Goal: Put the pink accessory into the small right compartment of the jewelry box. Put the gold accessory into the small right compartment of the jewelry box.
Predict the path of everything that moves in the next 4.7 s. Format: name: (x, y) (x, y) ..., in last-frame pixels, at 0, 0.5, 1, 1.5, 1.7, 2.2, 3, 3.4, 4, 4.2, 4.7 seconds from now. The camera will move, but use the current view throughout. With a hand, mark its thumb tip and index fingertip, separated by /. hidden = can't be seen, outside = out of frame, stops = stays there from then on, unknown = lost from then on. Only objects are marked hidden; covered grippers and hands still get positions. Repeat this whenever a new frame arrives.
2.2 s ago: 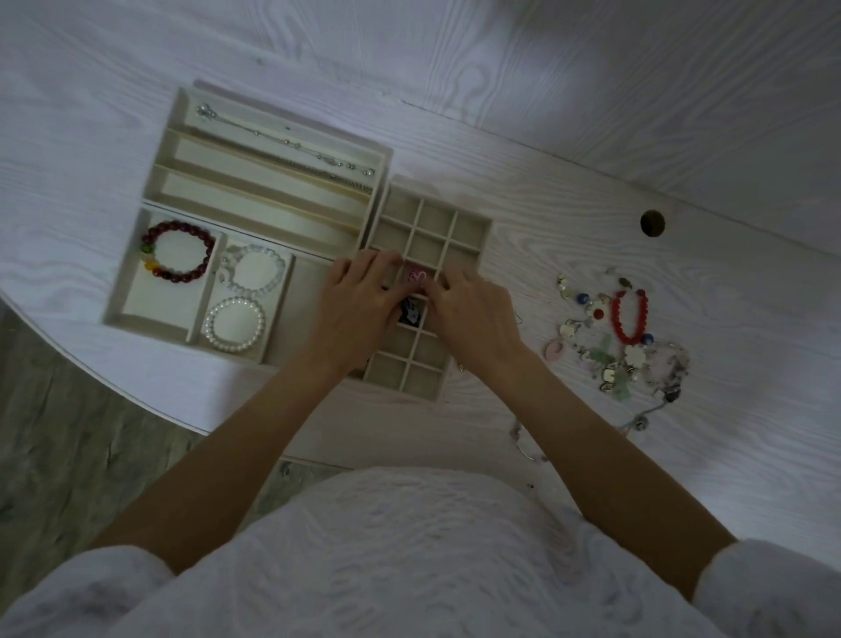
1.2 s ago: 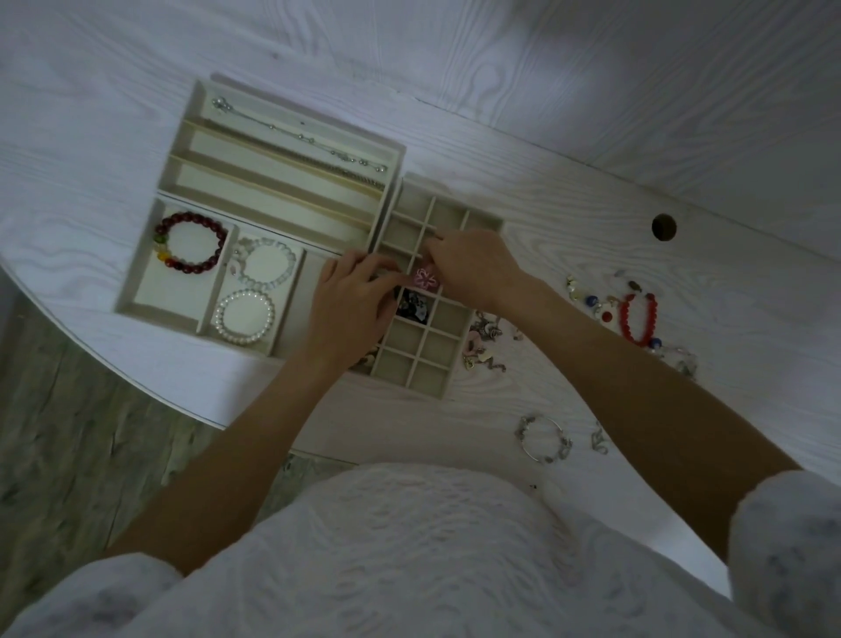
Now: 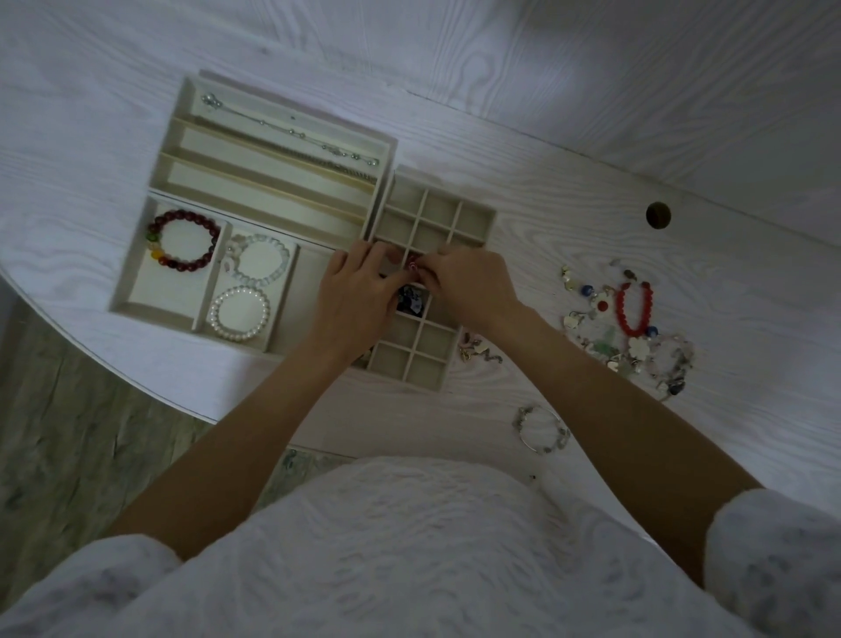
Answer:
pink ring accessory with gold charm: (558, 338) (558, 338) (558, 338) (558, 338) (558, 338) (551, 343) (541, 351) (555, 352) (405, 367) (390, 357) (393, 361)
left hand: (390, 288)/(405, 276) (387, 280)/(406, 270) (386, 277)/(406, 271) (388, 282)/(408, 279) (388, 281)/(410, 277) (392, 296)/(412, 269) (451, 347)/(461, 322) (535, 380)/(535, 341) (404, 370)/(406, 349) (382, 355)/(387, 323) (369, 369)/(379, 356)
right hand: (418, 257)/(416, 254) (433, 265)/(432, 259) (448, 291)/(448, 282) (432, 260)/(441, 259) (437, 256)/(439, 255) (482, 289)/(478, 286) (562, 345)/(557, 328) (554, 357)/(555, 360) (423, 385)/(421, 370) (400, 374)/(401, 363) (416, 371)/(415, 361)

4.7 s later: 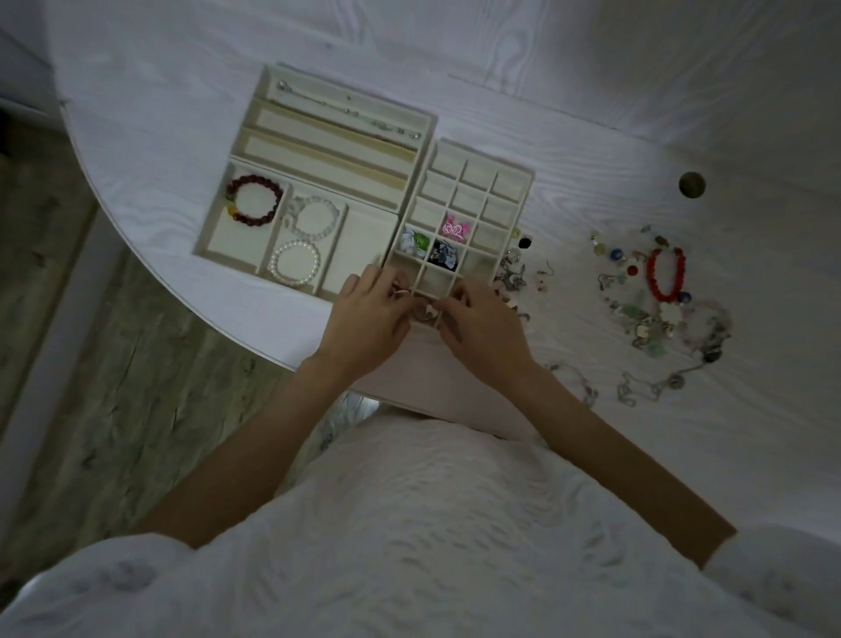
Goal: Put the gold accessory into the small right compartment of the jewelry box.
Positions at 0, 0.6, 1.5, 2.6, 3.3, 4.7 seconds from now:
pink oval ring accessory: (499, 290) (499, 290) hidden (496, 290) (544, 284) (433, 307)
left hand: (404, 310)/(413, 303) (404, 312)/(416, 304) (406, 315)/(412, 310) (416, 305)/(415, 306) (542, 286)/(539, 273) (417, 316)/(420, 309)
right hand: (446, 318)/(446, 309) (431, 320)/(429, 318) (506, 290)/(506, 287) (496, 300)/(502, 297) (540, 284)/(552, 281) (439, 310)/(443, 303)

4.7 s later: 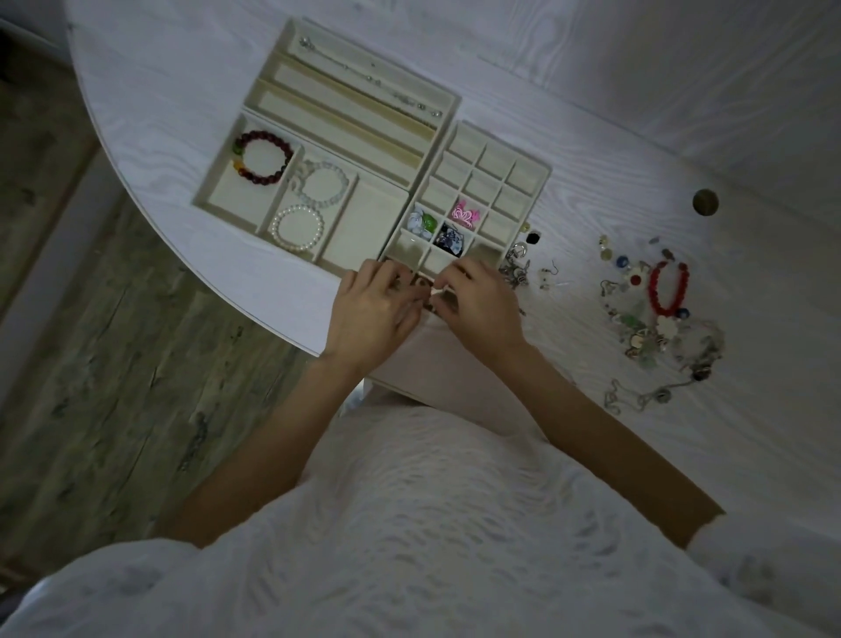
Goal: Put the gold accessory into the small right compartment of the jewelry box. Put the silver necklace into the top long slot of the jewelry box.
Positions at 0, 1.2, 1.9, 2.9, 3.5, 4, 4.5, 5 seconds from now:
thin silver necklace: hidden hidden hidden (588, 296) (584, 316) (574, 289) (533, 268) (649, 313)
left hand: (415, 297)/(419, 291) (409, 304)/(414, 293) (420, 302)/(411, 284) (571, 311)/(574, 305) (554, 299)/(554, 306) (539, 293)/(544, 297) (457, 279)/(471, 273) (572, 340)/(578, 319)
right hand: (438, 295)/(443, 288) (442, 292)/(446, 298) (530, 280)/(525, 273) (608, 297)/(606, 285) (623, 318)/(614, 307) (619, 284)/(603, 289) (599, 257)/(590, 260) (744, 292)/(734, 294)

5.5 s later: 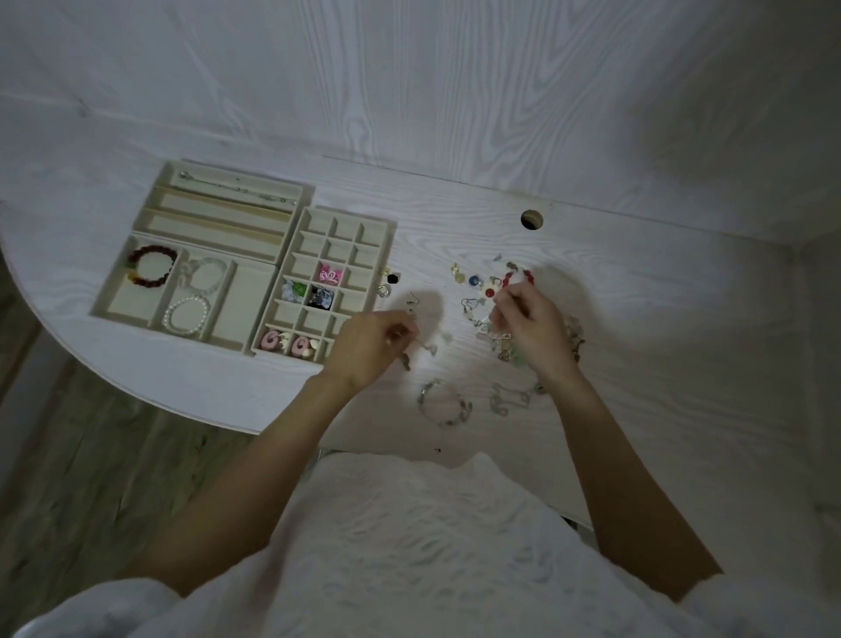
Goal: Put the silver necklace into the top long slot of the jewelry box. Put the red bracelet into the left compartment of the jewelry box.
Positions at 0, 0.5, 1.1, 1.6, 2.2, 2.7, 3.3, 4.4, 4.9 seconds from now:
thin silver necklace: (457, 316) (494, 259) (292, 232) (222, 176) (228, 212) stops
left hand: (410, 334)/(417, 333) (462, 291)/(470, 300) (208, 232)/(218, 249) (149, 166)/(152, 163) (160, 199)/(165, 198) (167, 200)/(163, 198) (162, 208)/(163, 205) (371, 334)/(386, 320) (383, 335)/(381, 331)
right hand: (499, 295)/(494, 303) (530, 234)/(522, 244) (370, 227)/(364, 233) (291, 184)/(291, 183) (288, 215)/(287, 215) (281, 230)/(278, 225) (308, 239)/(300, 233) (427, 376)/(439, 359) (448, 351)/(452, 346)

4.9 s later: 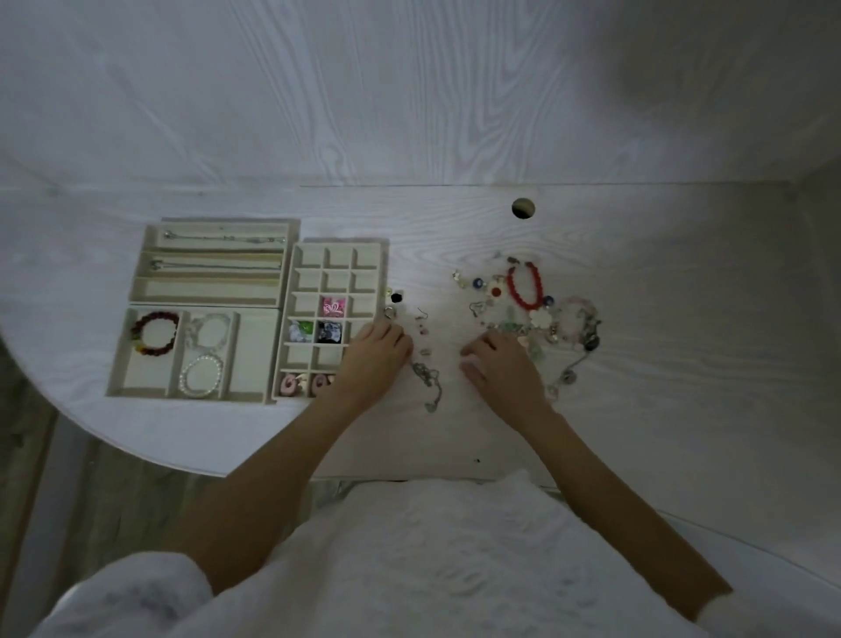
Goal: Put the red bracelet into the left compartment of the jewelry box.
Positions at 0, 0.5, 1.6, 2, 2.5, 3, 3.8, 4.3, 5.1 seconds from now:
silver chain necklace: (428, 381) (444, 333) (468, 315) (365, 325) (215, 279) (215, 266) (225, 277) (226, 279) (222, 270)
left hand: (397, 357)/(394, 353) (398, 306)/(400, 301) (432, 327)/(445, 340) (290, 340)/(303, 341) (142, 291)/(148, 288) (145, 269)/(149, 271) (148, 293)/(146, 281) (154, 271)/(155, 268) (156, 256)/(153, 257)
right hand: (465, 360)/(467, 354) (441, 318)/(436, 323) (502, 288)/(489, 288) (430, 307)/(429, 320) (282, 273)/(279, 273) (270, 259)/(268, 260) (293, 283)/(280, 282) (286, 283)/(282, 280) (248, 247)/(261, 253)

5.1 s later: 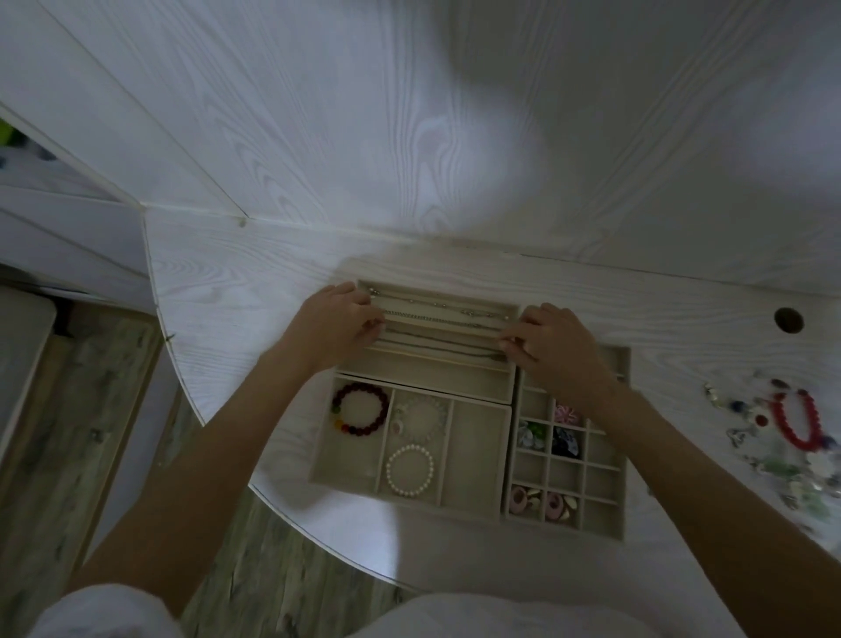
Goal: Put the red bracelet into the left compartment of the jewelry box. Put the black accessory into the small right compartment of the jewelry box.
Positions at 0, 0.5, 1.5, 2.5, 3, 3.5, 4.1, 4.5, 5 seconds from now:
bright red bead bracelet: (796, 420) (796, 420) (788, 495) (477, 426) (478, 430) (479, 431) (488, 432) stops
small black accessory: (642, 409) (642, 409) (642, 409) (642, 409) (642, 409) (642, 409) (642, 409) (642, 406) (681, 413)
left hand: (378, 326)/(372, 325) (650, 462)/(626, 429) (746, 519)/(728, 446) (455, 461)/(462, 422) (457, 434)/(454, 430) (459, 450)/(461, 441) (569, 482)/(545, 455) (625, 481)/(583, 439) (624, 460)/(610, 430)
right hand: (503, 338)/(504, 341) (769, 485)/(757, 472) (795, 481)/(779, 479) (505, 438)/(501, 430) (502, 470)/(503, 451) (496, 462)/(505, 454) (688, 442)/(675, 429) (651, 404)/(648, 387) (685, 417)/(681, 416)

